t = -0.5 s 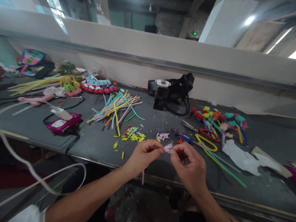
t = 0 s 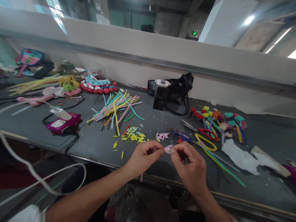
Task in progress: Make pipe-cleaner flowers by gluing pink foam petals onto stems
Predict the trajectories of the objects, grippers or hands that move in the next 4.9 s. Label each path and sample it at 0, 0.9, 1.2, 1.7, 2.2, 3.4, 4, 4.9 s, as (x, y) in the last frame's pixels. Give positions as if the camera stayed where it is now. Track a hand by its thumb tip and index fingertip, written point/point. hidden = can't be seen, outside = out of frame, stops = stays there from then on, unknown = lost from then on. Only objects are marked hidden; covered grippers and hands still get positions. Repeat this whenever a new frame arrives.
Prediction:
pink pipe-cleaner flower with stem: (166, 150) (156, 139) (155, 138) (154, 138) (153, 137) (153, 137) (153, 137) (151, 135)
blue hot glue gun: (183, 137) (183, 139) (187, 140) (191, 136) (205, 143) (186, 151) (186, 151) (190, 138)
left hand: (165, 151)/(165, 154) (157, 137)/(159, 145) (156, 137)/(156, 145) (153, 136)/(151, 145) (153, 136)/(150, 145) (153, 136)/(152, 145) (153, 137)/(152, 145) (151, 134)/(150, 143)
right hand: (174, 149)/(174, 157) (182, 146)/(188, 154) (189, 145)/(190, 152) (191, 143)/(190, 141) (202, 145)/(193, 143) (179, 160)/(174, 162) (179, 159)/(176, 159) (183, 145)/(187, 149)

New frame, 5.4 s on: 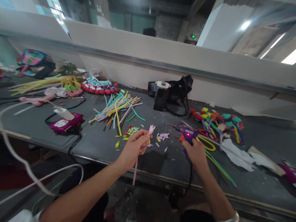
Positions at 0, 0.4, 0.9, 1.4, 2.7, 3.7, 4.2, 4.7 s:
pink pipe-cleaner flower with stem: (150, 133) (150, 132) (152, 133) (157, 137) (163, 145) (163, 143) (159, 141) (158, 138)
small pink petal: (166, 149) (166, 149) (166, 149) (168, 143) (168, 144) hidden hidden hidden
left hand: (151, 136)/(150, 139) (152, 134)/(149, 139) (153, 136)/(151, 140) (158, 139)/(156, 145) (163, 146)/(162, 150) (162, 145)/(161, 151) (161, 142)/(159, 147) (159, 139)/(160, 145)
right hand: (183, 141)/(186, 147) (180, 138)/(182, 147) (172, 144)/(168, 143) (171, 145)/(169, 146) (171, 146)/(173, 143) (170, 146)/(173, 138) (178, 142)/(176, 141) (175, 141)/(173, 141)

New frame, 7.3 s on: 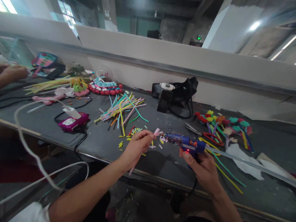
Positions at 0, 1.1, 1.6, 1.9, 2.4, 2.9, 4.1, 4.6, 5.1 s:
pink pipe-cleaner flower with stem: (155, 134) (156, 135) (155, 133) (154, 133) (155, 133) (154, 133) (163, 138) (166, 141) (166, 141)
blue hot glue gun: (187, 144) (186, 144) (199, 137) (195, 138) (196, 136) (186, 139) (181, 133) stops
left hand: (155, 136)/(155, 139) (155, 136)/(155, 140) (154, 135)/(154, 138) (154, 135)/(154, 138) (154, 135)/(153, 139) (153, 136)/(153, 139) (162, 139)/(160, 144) (166, 141)/(164, 146) (166, 142)/(164, 146)
right hand: (184, 154)/(180, 152) (182, 153)/(179, 151) (192, 144)/(191, 143) (190, 146)/(194, 149) (191, 140)/(194, 148) (188, 141)/(189, 148) (179, 141)/(179, 142) (174, 142)/(173, 144) (173, 142)/(172, 144)

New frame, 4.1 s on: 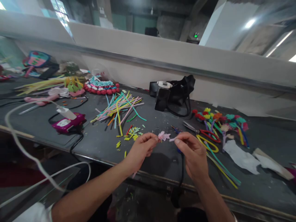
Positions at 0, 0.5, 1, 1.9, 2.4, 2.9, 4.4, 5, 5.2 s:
small pink petal: hidden hidden hidden hidden hidden hidden (162, 145) (163, 144) (167, 142)
right hand: (176, 140)/(177, 141) (171, 141)/(170, 142) (171, 141)/(169, 143) (172, 142)/(170, 145) (182, 140)/(179, 138) (177, 136)/(175, 136) (166, 147)/(166, 149) (165, 147)/(164, 148) (172, 144)/(169, 144)

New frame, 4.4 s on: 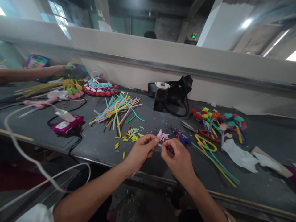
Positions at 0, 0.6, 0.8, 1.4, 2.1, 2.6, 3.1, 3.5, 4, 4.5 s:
pink pipe-cleaner flower with stem: (160, 136) (161, 138) (160, 138) (162, 141) (162, 141) (161, 140) (161, 141) (161, 145) (167, 213) hidden
small pink petal: (160, 146) (161, 144) (165, 142) (164, 142) hidden hidden hidden hidden hidden hidden
left hand: (160, 139)/(158, 144) (161, 140)/(158, 146) (161, 141)/(159, 145) (162, 144)/(161, 147) (162, 145)/(161, 148) (161, 142)/(160, 147) (160, 145)/(161, 145) (160, 151)/(159, 148) outside unknown
right hand: (164, 147)/(164, 150) (163, 147)/(162, 148) (169, 144)/(167, 144) (168, 144)/(166, 143) (168, 143)/(167, 144) (177, 142)/(176, 139) (179, 146)/(178, 144) (179, 147)/(177, 145) (186, 206)/(180, 198) unknown

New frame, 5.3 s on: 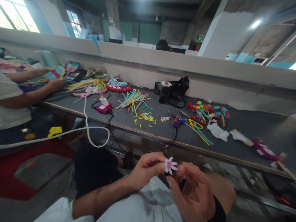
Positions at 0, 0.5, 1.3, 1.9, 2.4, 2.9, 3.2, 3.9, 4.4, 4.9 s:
pink pipe-cleaner flower with stem: (169, 166) (162, 152) (163, 149) (160, 147) (142, 104) (160, 103) (162, 103) (161, 105) (164, 108) (163, 106)
blue hot glue gun: (178, 121) (178, 121) (178, 121) (178, 121) (178, 121) (180, 125) (185, 125) (189, 122) (190, 130) (187, 133)
left hand: (167, 165)/(170, 169) (160, 157)/(160, 155) (163, 153)/(161, 155) (157, 149)/(158, 152) (144, 107)/(144, 109) (160, 103)/(162, 107) (161, 105)/(164, 107) (160, 105)/(161, 109) (163, 107)/(163, 111) (164, 106)/(162, 109)

